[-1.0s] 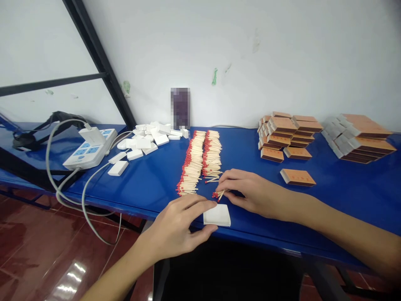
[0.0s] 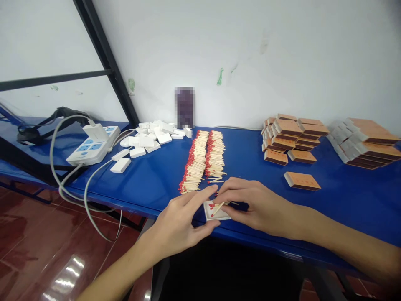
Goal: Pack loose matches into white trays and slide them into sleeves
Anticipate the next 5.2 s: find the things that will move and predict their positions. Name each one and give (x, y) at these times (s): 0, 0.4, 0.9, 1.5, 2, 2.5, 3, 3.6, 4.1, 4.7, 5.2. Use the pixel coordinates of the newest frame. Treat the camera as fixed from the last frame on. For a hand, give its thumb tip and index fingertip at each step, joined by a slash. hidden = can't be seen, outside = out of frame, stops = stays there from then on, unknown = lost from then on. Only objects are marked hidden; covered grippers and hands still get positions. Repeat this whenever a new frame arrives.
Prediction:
white matchbox tray: (217, 211) (217, 212) (218, 210) (219, 213) (219, 216) (220, 216) (220, 215) (218, 214) (219, 212) (213, 202) (216, 206)
bunch of red-tipped matches: (217, 207) (215, 214) (217, 216) (218, 219) (219, 221) (220, 221) (220, 220) (218, 218) (219, 215) (214, 205) (217, 206)
few red-tipped matches: hidden hidden (223, 192) (222, 193) (221, 194) (228, 202) (229, 197) (217, 211) hidden hidden hidden
left hand: (215, 220)/(215, 187) (217, 223)/(219, 196) (214, 220)/(215, 212) (216, 226)/(213, 216) (217, 228)/(217, 216) (217, 228)/(217, 215) (217, 228)/(218, 215) (219, 227)/(213, 205) (218, 227)/(215, 212) (209, 211)/(212, 200) (210, 217)/(213, 213)
right hand: (223, 206)/(213, 208) (223, 216)/(221, 229) (236, 203)/(237, 200) (234, 195)/(235, 201) (227, 192)/(225, 195) (237, 204)/(242, 206) (239, 200)/(240, 201) (227, 214)/(229, 216) (233, 195)/(231, 197) (228, 200)/(228, 204) (229, 182)/(226, 184)

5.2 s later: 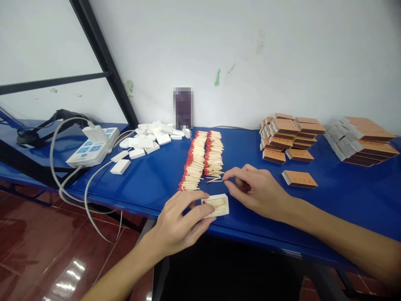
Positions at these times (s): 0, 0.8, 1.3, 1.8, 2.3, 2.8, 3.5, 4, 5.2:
white matchbox tray: (216, 206) (218, 206) (217, 209) (218, 208) (217, 209) (217, 210) (217, 209) (218, 209) (221, 215)
bunch of red-tipped matches: (216, 205) (218, 209) (218, 212) (218, 213) (218, 213) (219, 214) (219, 213) (219, 213) (221, 220)
left hand: (209, 217)/(213, 212) (214, 218)/(217, 203) (214, 218)/(216, 209) (214, 219)/(218, 209) (215, 219)/(220, 209) (215, 221)/(221, 211) (215, 219)/(219, 209) (215, 220)/(219, 210) (219, 227)/(221, 214)
right hand: (228, 182)/(225, 183) (223, 186)/(221, 187) (224, 186)/(224, 190) (224, 188)/(224, 190) (223, 173)/(222, 174) (224, 181)/(223, 183) (221, 187)/(220, 186) (223, 184)/(222, 184) (224, 178)/(224, 179)

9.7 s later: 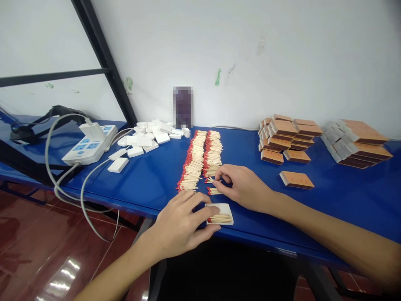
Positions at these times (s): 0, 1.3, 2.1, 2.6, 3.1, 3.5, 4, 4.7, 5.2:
right hand: (216, 181)/(220, 184) (218, 180)/(221, 183) (221, 181)/(221, 187) (218, 180)/(220, 186) (219, 181)/(218, 187) (221, 185)/(216, 190) (222, 187)/(216, 192) (222, 192)/(214, 193) (223, 196)/(213, 196)

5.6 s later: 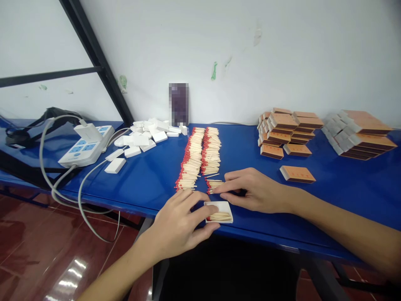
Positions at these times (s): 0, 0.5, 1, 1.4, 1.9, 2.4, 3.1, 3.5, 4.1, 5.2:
bunch of red-tipped matches: (215, 186) (216, 187) (217, 189) (218, 188) (217, 188) (212, 204) (217, 211) stops
left hand: (216, 224)/(218, 212) (216, 222)/(218, 211) (216, 223)/(211, 214) (214, 220)/(209, 206) (212, 218)/(210, 197) (214, 216)/(213, 194) (216, 220)/(219, 204) (215, 219)/(213, 187) (215, 219)/(216, 189) (215, 219)/(216, 192)
right hand: (222, 195)/(213, 197) (217, 190)/(217, 191) (219, 189)/(223, 191) (221, 188)/(223, 191) (220, 187)/(226, 194) (217, 206)/(222, 211) (214, 200)/(212, 202) (221, 197)/(222, 202) (220, 188)/(220, 189) (225, 191)/(231, 195)

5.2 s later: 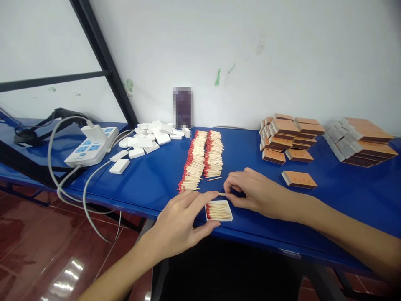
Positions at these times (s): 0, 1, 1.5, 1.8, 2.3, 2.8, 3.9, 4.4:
left hand: (217, 221)/(218, 195) (217, 223)/(215, 209) stops
right hand: (227, 194)/(233, 198) (224, 201)/(226, 206) (224, 184)/(216, 182) (221, 182)/(213, 180) (220, 182)/(217, 182) (220, 182)/(219, 185) (222, 187)/(214, 187) (224, 185)/(218, 185)

